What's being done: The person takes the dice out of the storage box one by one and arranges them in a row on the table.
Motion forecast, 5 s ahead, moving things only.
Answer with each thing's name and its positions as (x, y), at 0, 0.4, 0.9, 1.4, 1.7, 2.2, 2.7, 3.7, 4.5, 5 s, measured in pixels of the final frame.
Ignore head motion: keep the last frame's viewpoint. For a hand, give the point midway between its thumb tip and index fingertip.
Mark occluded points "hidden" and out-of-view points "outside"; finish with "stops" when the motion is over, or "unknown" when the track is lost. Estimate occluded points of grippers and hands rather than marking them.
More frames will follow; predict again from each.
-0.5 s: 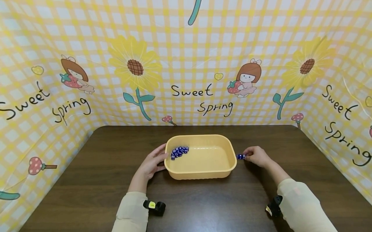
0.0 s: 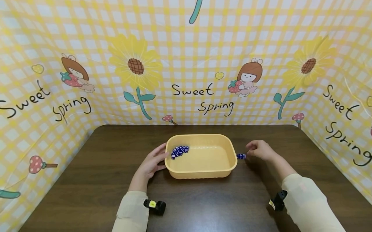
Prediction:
right hand: (240, 149) (239, 138) (229, 127) (211, 127) (200, 129) (183, 138) (171, 147) (167, 154) (167, 156) (168, 159)

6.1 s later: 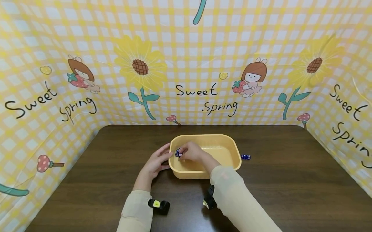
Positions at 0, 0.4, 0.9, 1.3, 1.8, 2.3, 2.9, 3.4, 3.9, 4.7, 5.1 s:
blue die with white pips: (179, 155) (185, 148) (197, 141) (211, 134) (234, 133) (247, 141) (255, 153) (254, 157) stops
right hand: (174, 156) (181, 148) (190, 141) (204, 135) (226, 133) (240, 141) (248, 152) (247, 156) (246, 156) (246, 155) (250, 148)

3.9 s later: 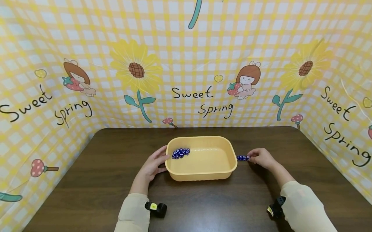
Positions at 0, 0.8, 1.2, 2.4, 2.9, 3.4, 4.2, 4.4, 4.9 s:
right hand: (241, 157) (241, 156) (246, 149) (229, 121) (212, 122) (194, 130) (177, 147) (176, 149) (176, 154)

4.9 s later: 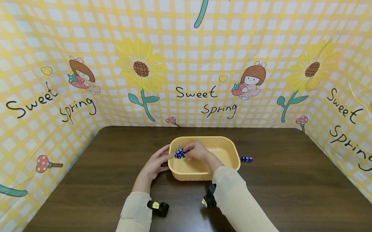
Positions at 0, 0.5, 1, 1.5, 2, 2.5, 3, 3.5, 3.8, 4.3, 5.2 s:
blue die with white pips: (184, 155) (184, 155) (184, 156) (186, 158) (186, 157) (190, 148) (205, 132) (224, 128) (237, 130) (253, 141) (257, 157)
right hand: (178, 153) (177, 155) (179, 156) (180, 158) (181, 157) (184, 148) (198, 133) (217, 128) (230, 130) (246, 141) (250, 157)

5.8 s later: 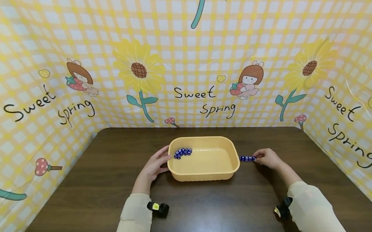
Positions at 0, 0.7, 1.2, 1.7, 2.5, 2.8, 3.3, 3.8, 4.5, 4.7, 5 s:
right hand: (247, 158) (247, 157) (252, 145) (248, 130) (220, 122) (207, 124) (186, 133) (173, 147) (172, 155) stops

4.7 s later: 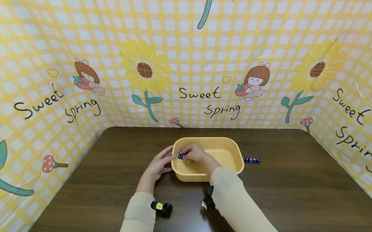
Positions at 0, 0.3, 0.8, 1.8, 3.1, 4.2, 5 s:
blue die with white pips: (182, 157) (182, 157) (182, 156) (190, 144) (249, 139) (264, 160) (262, 160)
right hand: (176, 156) (177, 158) (176, 159) (184, 145) (242, 139) (256, 160) (255, 159)

